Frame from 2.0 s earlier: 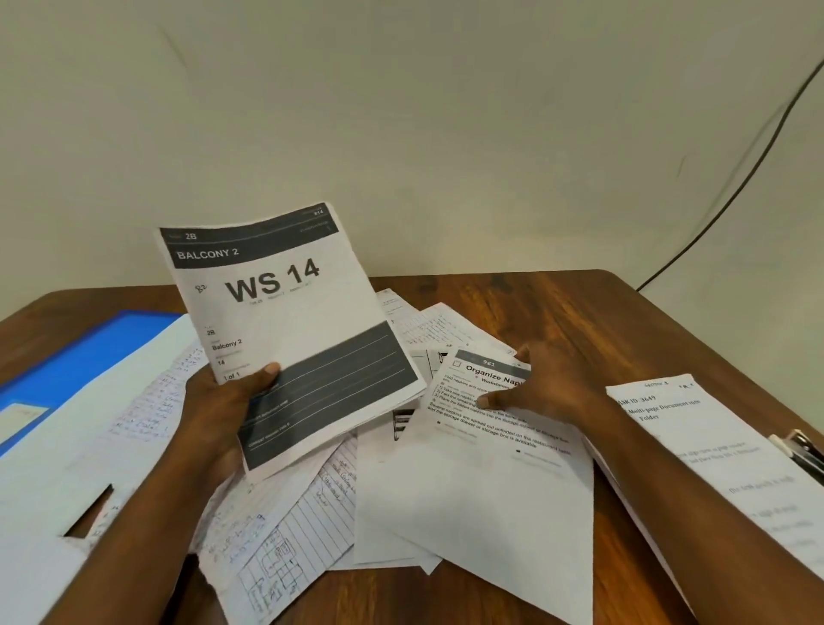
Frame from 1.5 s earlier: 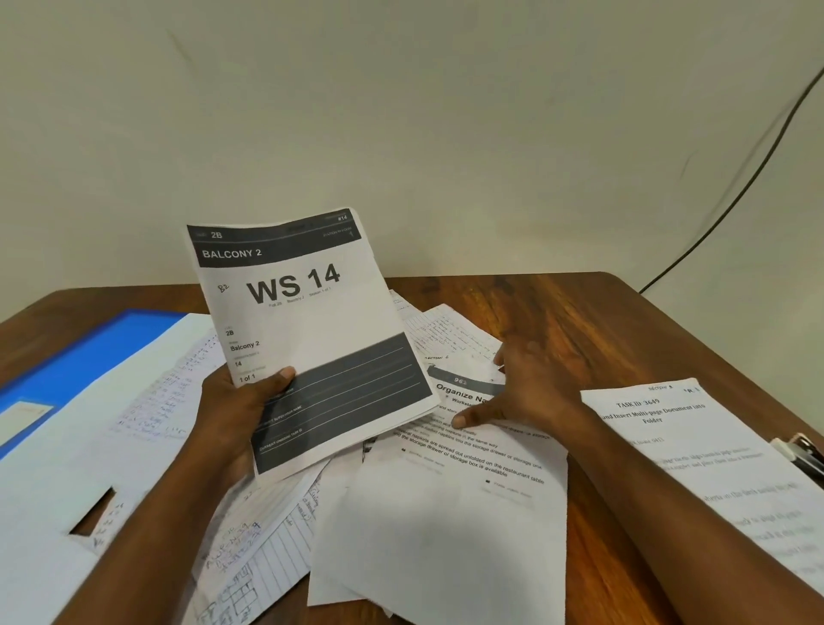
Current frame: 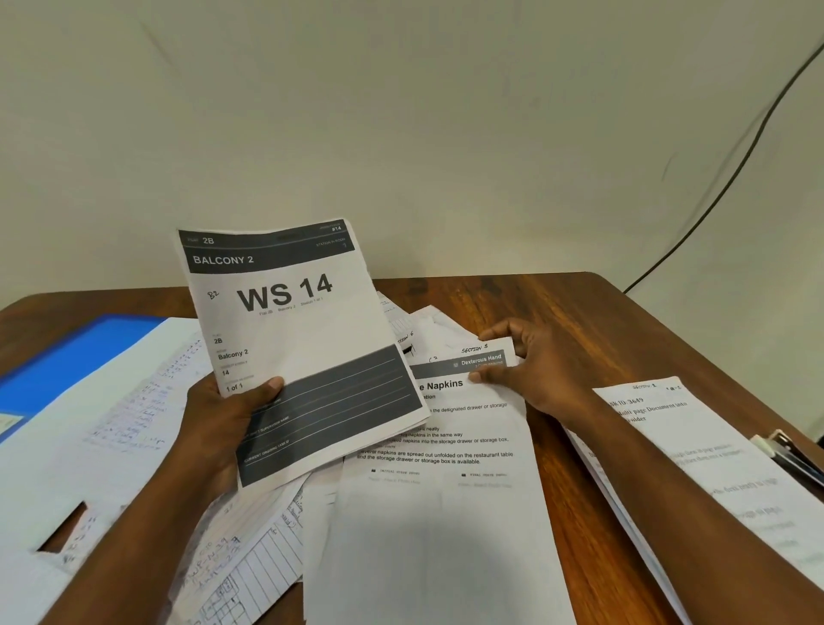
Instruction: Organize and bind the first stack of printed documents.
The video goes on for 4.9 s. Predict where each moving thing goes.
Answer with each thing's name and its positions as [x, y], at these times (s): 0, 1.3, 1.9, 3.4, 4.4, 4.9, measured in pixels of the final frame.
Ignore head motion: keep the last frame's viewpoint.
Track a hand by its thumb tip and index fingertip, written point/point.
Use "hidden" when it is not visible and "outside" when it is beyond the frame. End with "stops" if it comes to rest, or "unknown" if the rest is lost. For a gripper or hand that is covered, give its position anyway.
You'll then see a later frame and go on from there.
WS 14 printed document stack: [301, 350] [363, 373] [401, 390] [410, 367] [405, 363] [230, 301]
Organize Napkins printed sheet: [438, 490] [500, 412] [516, 402] [402, 517] hidden hidden
left hand: [277, 373]/[257, 355] [341, 410]/[324, 376] [361, 425]/[347, 385] [369, 396]/[345, 374] [373, 380]/[357, 376] [227, 341]/[216, 322]
right hand: [469, 376]/[482, 344] [531, 284]/[504, 292] [533, 267]/[501, 273] [470, 315]/[465, 318] [453, 327]/[458, 323] [407, 397]/[419, 365]

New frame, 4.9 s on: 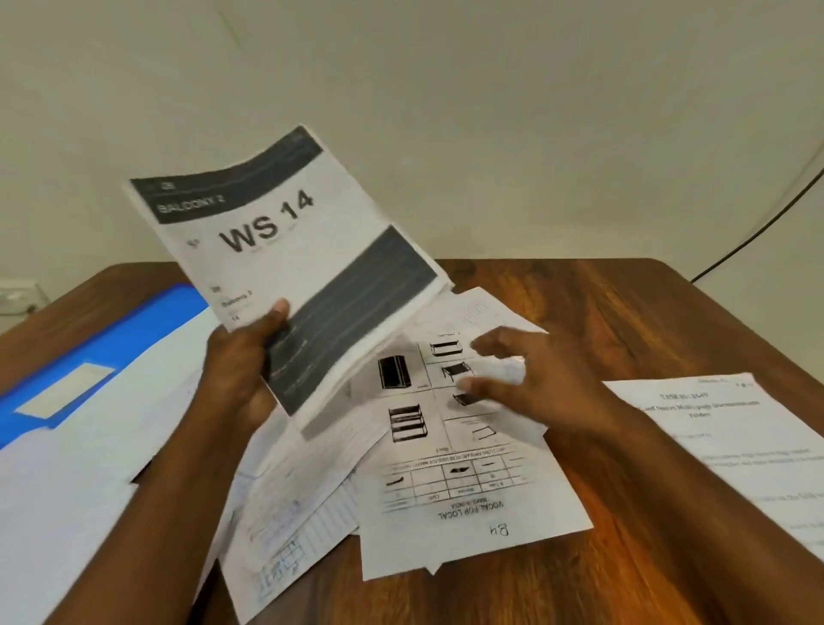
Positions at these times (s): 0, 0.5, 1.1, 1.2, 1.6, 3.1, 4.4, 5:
WS 14 printed document stack: [294, 273] [147, 265] [208, 300] [224, 361] [195, 501] [285, 450] [353, 415] [361, 420]
sheet with furniture diagrams: [453, 445] [491, 430] [416, 471] [415, 474] [417, 495] [495, 410] [487, 445] [469, 282]
left hand: [290, 310]/[280, 292] [162, 303]/[147, 316] [176, 325]/[160, 317] [175, 387]/[170, 383] [152, 532]/[142, 518] [248, 475]/[231, 454] [302, 457]/[286, 422] [325, 456]/[285, 405]
right hand: [460, 373]/[470, 343] [455, 447]/[473, 387] [340, 547]/[359, 441] [343, 544]/[361, 445] [355, 599]/[364, 469] [530, 295]/[525, 292] [459, 330]/[453, 327] [467, 311]/[443, 333]

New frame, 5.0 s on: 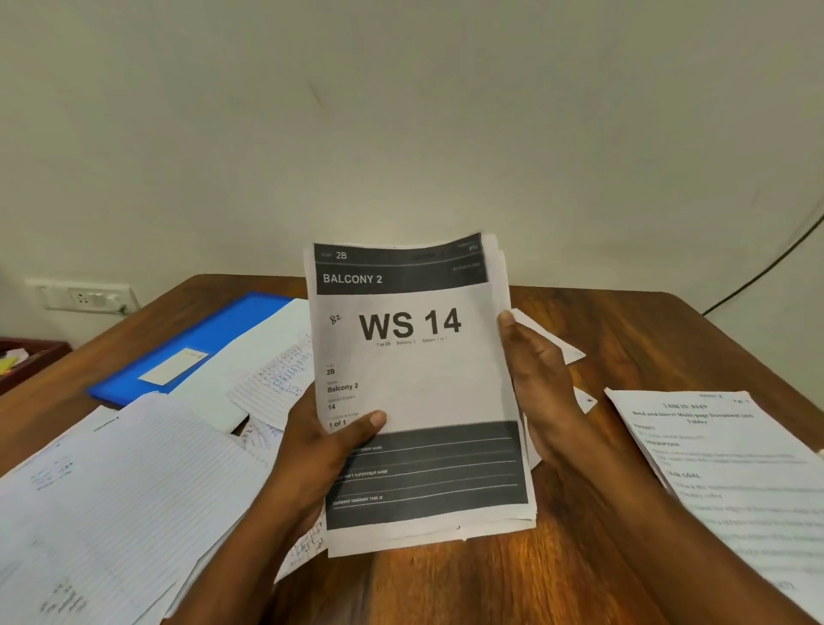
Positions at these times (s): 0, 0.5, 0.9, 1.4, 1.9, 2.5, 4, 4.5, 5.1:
WS 14 printed document stack: [418, 389] [451, 355] [449, 353] [460, 345] [461, 368] [482, 409] [480, 433] stops
left hand: [392, 412]/[359, 378] [412, 385]/[390, 364] [413, 390]/[392, 380] [409, 396]/[392, 389] [400, 375]/[405, 369] [395, 354]/[406, 350] [419, 384]/[400, 356] stops
right hand: [502, 311]/[482, 329] [507, 328]/[525, 322] [503, 349]/[524, 341] [513, 362]/[518, 353] [507, 360]/[520, 346] [516, 393]/[526, 377] [436, 532]/[431, 498] [571, 499]/[602, 467] [543, 499]/[550, 468]

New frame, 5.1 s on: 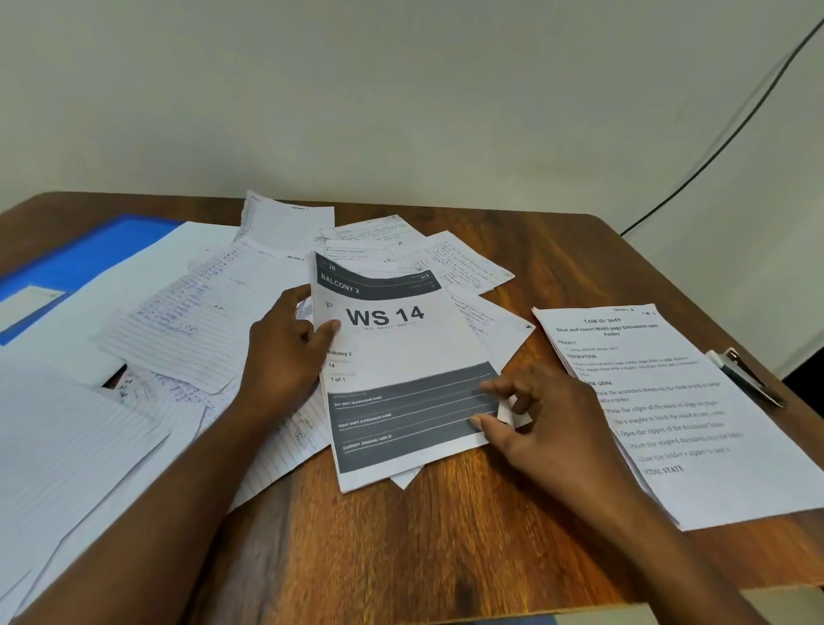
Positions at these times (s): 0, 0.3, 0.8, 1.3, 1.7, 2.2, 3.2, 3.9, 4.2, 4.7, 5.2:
WS 14 printed document stack: [402, 363] [405, 365] [404, 362] [402, 362] [409, 359] [417, 373] [412, 406] [415, 415] [424, 417] [428, 414] [430, 409]
left hand: [333, 316]/[315, 287] [335, 318]/[316, 289] [333, 317]/[315, 290] [333, 315]/[316, 286] [334, 315]/[327, 335] [344, 318]/[325, 344] [311, 294]/[323, 264] [316, 308]/[332, 284] [319, 309]/[330, 300] [310, 307]/[311, 293] [311, 322]/[304, 319]
right hand: [471, 421]/[478, 390] [529, 412]/[510, 357] [529, 409]/[527, 387] [506, 402]/[514, 384] [466, 344]/[483, 320] [463, 277]/[464, 261] [451, 287]/[445, 278] [444, 290]/[437, 276] [444, 290]/[436, 277] [449, 284]/[441, 273] [450, 281]/[445, 270]

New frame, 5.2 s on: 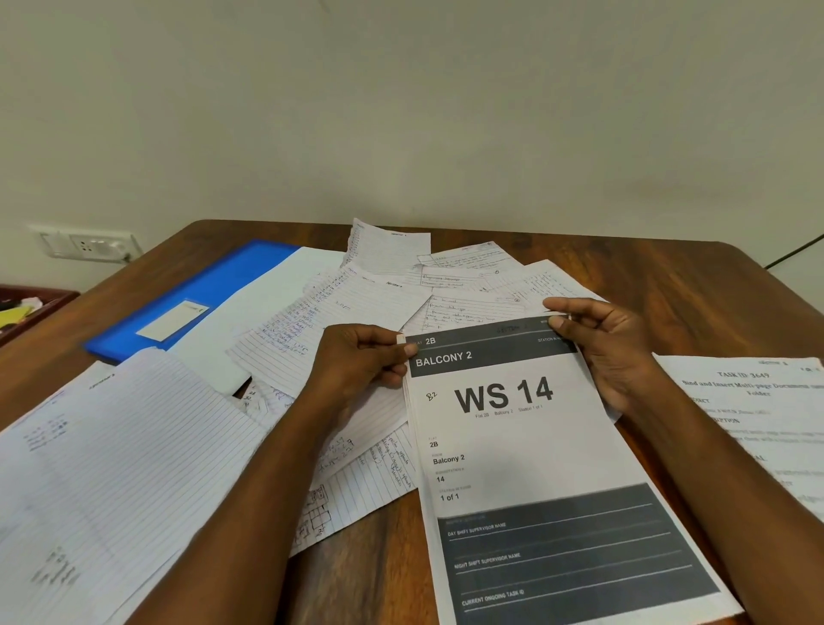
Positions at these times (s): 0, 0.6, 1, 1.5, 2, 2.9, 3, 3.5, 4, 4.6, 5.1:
WS 14 printed document stack: [528, 456] [521, 449] [517, 449] [510, 453] [508, 450] [506, 452] [505, 450] [505, 444] [503, 444] [505, 442] [526, 440]
left hand: [411, 352]/[404, 348] [403, 348]/[402, 345] [408, 350]/[404, 352] [404, 351]/[404, 351] [402, 346]/[400, 350] [401, 347]/[397, 350] [401, 346]/[397, 349] [406, 348]/[396, 344] [404, 341]/[398, 340] [406, 353]/[405, 358] [414, 343]/[414, 313]
right hand: [556, 319]/[550, 306] [558, 311]/[558, 301] [547, 318]/[554, 305] [550, 321]/[557, 313] [549, 321]/[562, 316] [546, 324]/[555, 301] [549, 324]/[557, 303] [557, 314]/[552, 315] [533, 330]/[533, 318] [537, 335]/[538, 324] [556, 332]/[557, 311]

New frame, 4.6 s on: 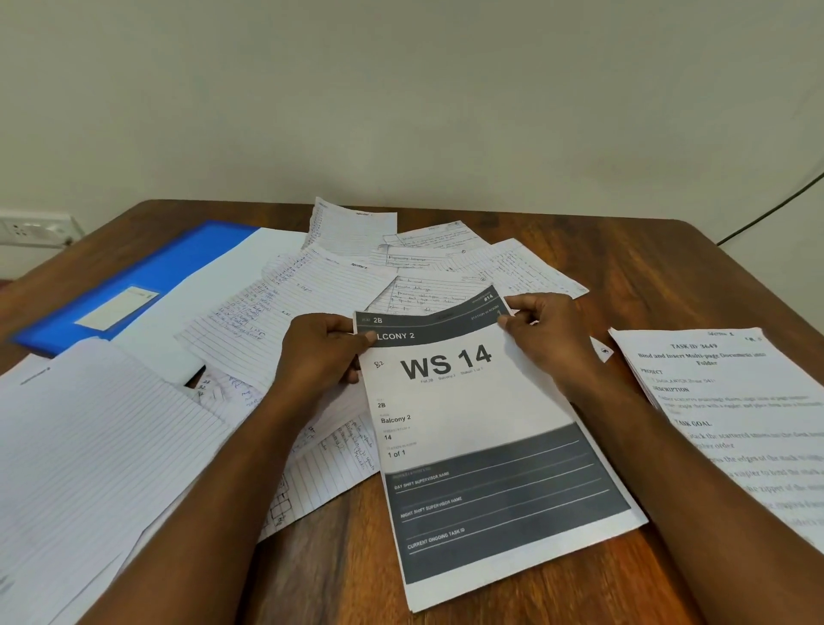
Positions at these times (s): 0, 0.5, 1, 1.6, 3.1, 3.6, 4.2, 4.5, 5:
WS 14 printed document stack: [470, 420] [490, 417] [507, 435] [505, 429] [508, 439] [499, 467] [490, 468] stops
small metal stapler: hidden hidden outside outside [762, 291] [442, 294] [427, 316] [426, 299] [411, 305]
left hand: [369, 336]/[368, 340] [376, 324]/[376, 294] [378, 342]/[383, 330] [396, 339]/[392, 344] [399, 333]/[384, 330] [407, 350]/[400, 345] [405, 342]/[392, 324] stops
right hand: [501, 314]/[502, 302] [519, 310]/[520, 289] [537, 317]/[535, 299] [559, 315]/[562, 298] [772, 306]/[774, 296] [456, 302]/[446, 290] [447, 313]/[432, 307] [446, 291]/[448, 308] [433, 295]/[430, 311]

